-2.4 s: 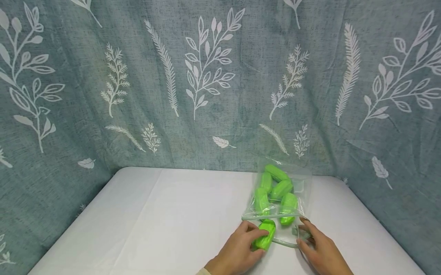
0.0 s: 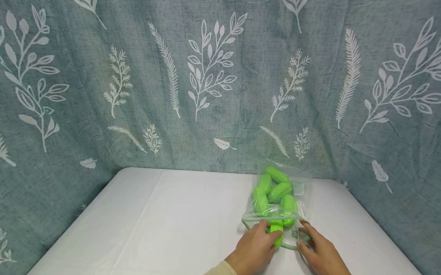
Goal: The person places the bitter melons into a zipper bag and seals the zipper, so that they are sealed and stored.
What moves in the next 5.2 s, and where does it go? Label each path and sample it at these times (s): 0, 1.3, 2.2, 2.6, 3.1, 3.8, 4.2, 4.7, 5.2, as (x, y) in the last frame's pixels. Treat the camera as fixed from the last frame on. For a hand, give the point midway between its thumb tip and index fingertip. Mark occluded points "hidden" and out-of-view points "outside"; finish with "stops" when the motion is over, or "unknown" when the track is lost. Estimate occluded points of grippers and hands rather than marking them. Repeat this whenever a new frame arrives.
green bitter melon: (276, 231) (276, 231) (275, 223) (274, 218) (274, 216) (273, 214) stops
left hand: (282, 236) (283, 256) (282, 248) (282, 243) (283, 240) (280, 236) stops
right hand: (298, 227) (298, 227) (298, 228) (298, 228) (298, 228) (304, 236) (311, 237) (312, 238) (315, 241)

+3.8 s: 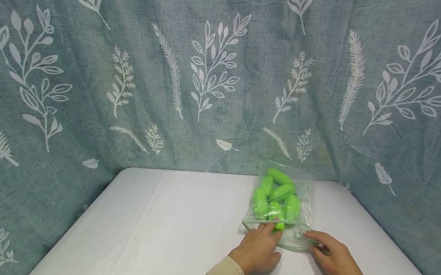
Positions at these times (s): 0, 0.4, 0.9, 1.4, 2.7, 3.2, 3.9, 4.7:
left hand: (283, 238) (283, 235) (281, 235) (283, 238) (305, 238) (307, 227) (308, 230) (316, 233)
right hand: (307, 238) (314, 239) (315, 240) (317, 243) (325, 239) (323, 235) stops

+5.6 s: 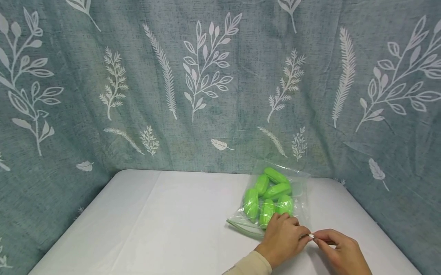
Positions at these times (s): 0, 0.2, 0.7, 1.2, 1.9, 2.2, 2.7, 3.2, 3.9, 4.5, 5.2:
left hand: (312, 231) (312, 231) (306, 229) (306, 232) (301, 231) (299, 230) (292, 229) (291, 228) (286, 226) (279, 224) (270, 223)

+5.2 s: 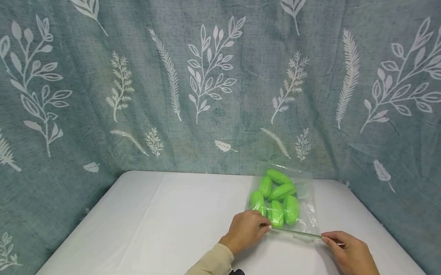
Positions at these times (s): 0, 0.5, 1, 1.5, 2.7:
left hand: (274, 224) (268, 222) (262, 221) (260, 221) (254, 221)

